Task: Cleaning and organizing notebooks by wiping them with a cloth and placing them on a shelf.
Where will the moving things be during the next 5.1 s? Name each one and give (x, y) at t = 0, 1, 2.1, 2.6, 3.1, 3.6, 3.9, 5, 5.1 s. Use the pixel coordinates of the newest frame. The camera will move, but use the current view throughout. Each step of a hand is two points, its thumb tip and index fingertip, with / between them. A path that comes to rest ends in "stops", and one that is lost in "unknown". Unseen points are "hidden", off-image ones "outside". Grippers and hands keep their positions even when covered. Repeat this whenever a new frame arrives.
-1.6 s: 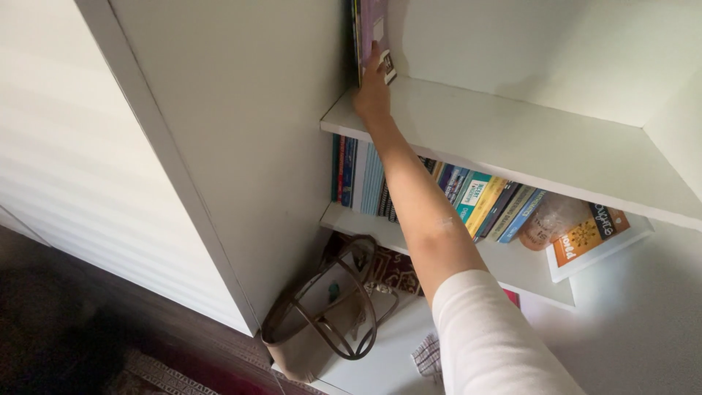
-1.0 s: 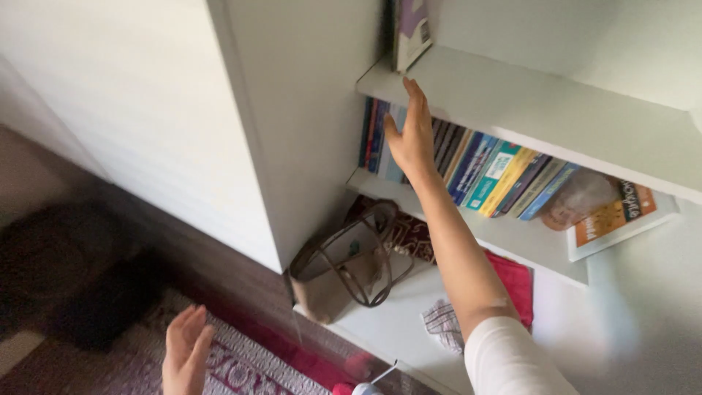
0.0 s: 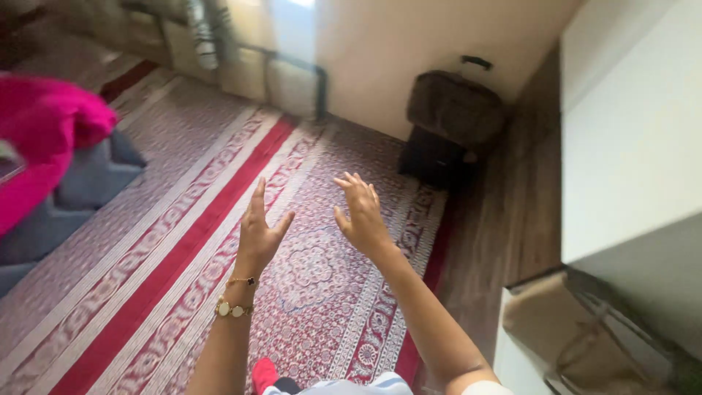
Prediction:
left hand: (294, 215)/(259, 178) outside outside outside outside outside outside outside outside
right hand: (334, 212)/(337, 182) (76, 239)/(67, 219) outside outside outside outside outside (35, 391)/(63, 371) outside/(93, 385)

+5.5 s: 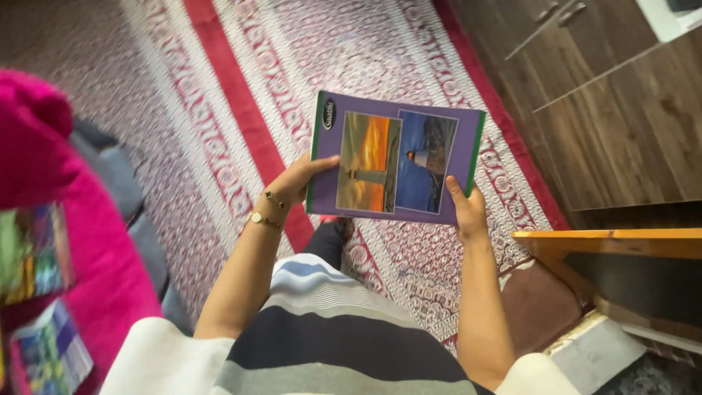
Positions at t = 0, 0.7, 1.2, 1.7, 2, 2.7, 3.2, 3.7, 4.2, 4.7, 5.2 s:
stack of purple lighthouse notebooks: (395, 160) (461, 19) outside outside outside outside outside (522, 5) outside outside outside
left hand: (335, 157)/(341, 150) (438, 17)/(437, 19) outside outside outside outside outside outside outside outside outside
right hand: (452, 177)/(449, 170) (566, 81)/(556, 80) (673, 18)/(665, 20) (631, 38)/(640, 31) (615, 40)/(620, 35) outside outside outside outside outside outside

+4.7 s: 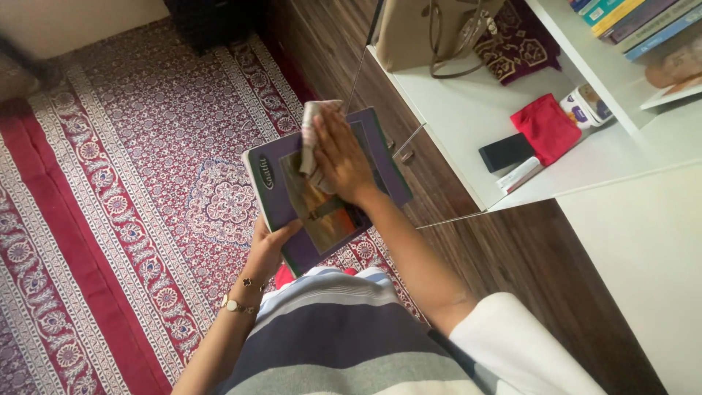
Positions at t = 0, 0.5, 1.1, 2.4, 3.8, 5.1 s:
stack of purple lighthouse notebooks: (327, 189) (321, 176) (334, 197) (325, 168) (342, 200) (330, 190)
white checkered cloth: (319, 140) (369, 184) (382, 146) (349, 199) (414, 147) (385, 125)
left hand: (298, 225)/(295, 202) (295, 217)/(291, 194) (309, 229)/(305, 208) (302, 201)/(297, 183) (318, 212)/(313, 195) (289, 192)/(296, 183)
right hand: (317, 154)/(318, 119) (352, 206)/(349, 166) (351, 154)/(357, 123) (339, 209)/(326, 195) (374, 160)/(370, 139) (348, 143)/(369, 99)

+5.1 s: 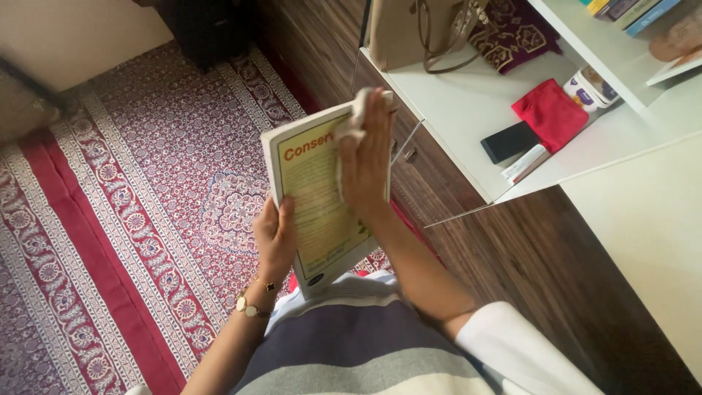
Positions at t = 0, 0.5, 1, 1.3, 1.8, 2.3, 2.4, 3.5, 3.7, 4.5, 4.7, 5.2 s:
stack of purple lighthouse notebooks: (327, 192) (307, 187) (266, 112) (261, 92) (259, 92) (257, 95) (268, 102) (301, 185) (300, 203) (312, 196) (307, 210) (313, 204)
white checkered cloth: (362, 123) (348, 146) (383, 134) (369, 167) (350, 205) (351, 209) (384, 183) (299, 217) (326, 161) (282, 248) (312, 180) (280, 223)
left hand: (286, 196)/(294, 187) (267, 196)/(278, 187) (214, 161)/(236, 151) (218, 158)/(234, 141) (206, 163)/(226, 147) (198, 161)/(214, 136) (202, 157)/(221, 131) (267, 222)/(271, 200) (278, 220)/(280, 198) (258, 243)/(238, 227) (265, 228)/(258, 197) (262, 221)/(251, 198)
right hand: (339, 145)/(358, 99) (329, 167)/(344, 125) (373, 144)/(399, 119) (357, 177)/(371, 160) (336, 202)/(325, 199) (337, 212)/(329, 199) (355, 210)/(350, 195) (298, 254)/(273, 229) (325, 185)/(317, 156) (254, 285)/(226, 253) (287, 203)/(272, 167) (250, 249)/(229, 214)

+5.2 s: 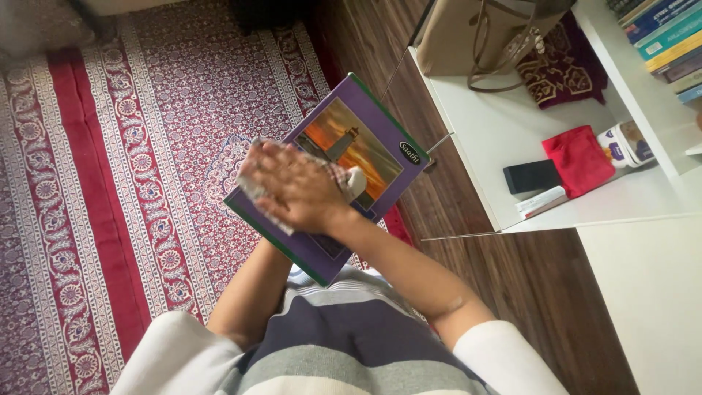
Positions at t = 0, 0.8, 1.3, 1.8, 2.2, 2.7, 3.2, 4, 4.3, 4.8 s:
stack of purple lighthouse notebooks: (329, 176) (333, 174) (334, 183) (322, 176) (320, 157) (326, 109) (354, 118) (340, 81) (358, 112) (339, 132)
white checkered cloth: (296, 182) (280, 194) (322, 152) (357, 93) (405, 140) (360, 205) (438, 171) (374, 218) (369, 186) (358, 191)
left hand: (276, 180)/(271, 155) (274, 223)/(268, 196) (234, 216)/(240, 189) (203, 185)/(222, 159) (199, 148)/(230, 128) (236, 81)/(289, 74) (306, 116)/(311, 108) (287, 112)/(289, 104) (291, 130)/(301, 120) (268, 140)/(303, 127)
right hand: (262, 200)/(250, 161) (251, 219)/(231, 183) (292, 155)/(289, 139) (353, 100)/(358, 72) (410, 133)/(405, 127) (368, 193)/(362, 181) (449, 157)/(440, 154) (378, 215)/(365, 211) (355, 210)/(382, 166) (344, 209)/(351, 167)

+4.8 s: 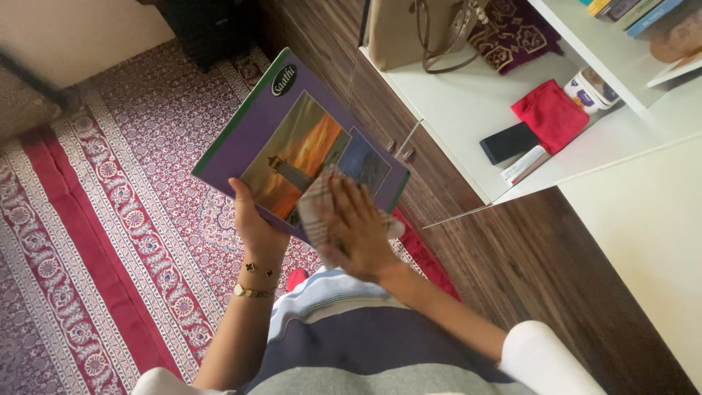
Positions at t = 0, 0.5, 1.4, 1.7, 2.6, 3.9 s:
stack of purple lighthouse notebooks: (302, 156) (324, 183) (300, 169) (321, 178) (314, 169) (300, 195)
white checkered cloth: (331, 211) (292, 176) (321, 231) (286, 166) (304, 199) (389, 180)
left hand: (232, 181)/(266, 158) (264, 197)/(285, 173) (226, 180)/(278, 160) (245, 175)/(284, 151) (242, 174)/(286, 156) (260, 186)/(271, 178)
right hand: (322, 231)/(319, 188) (293, 201)/(288, 157) (311, 254)/(297, 235) (278, 198)/(267, 162) (294, 221)/(282, 192) (381, 159)/(379, 146)

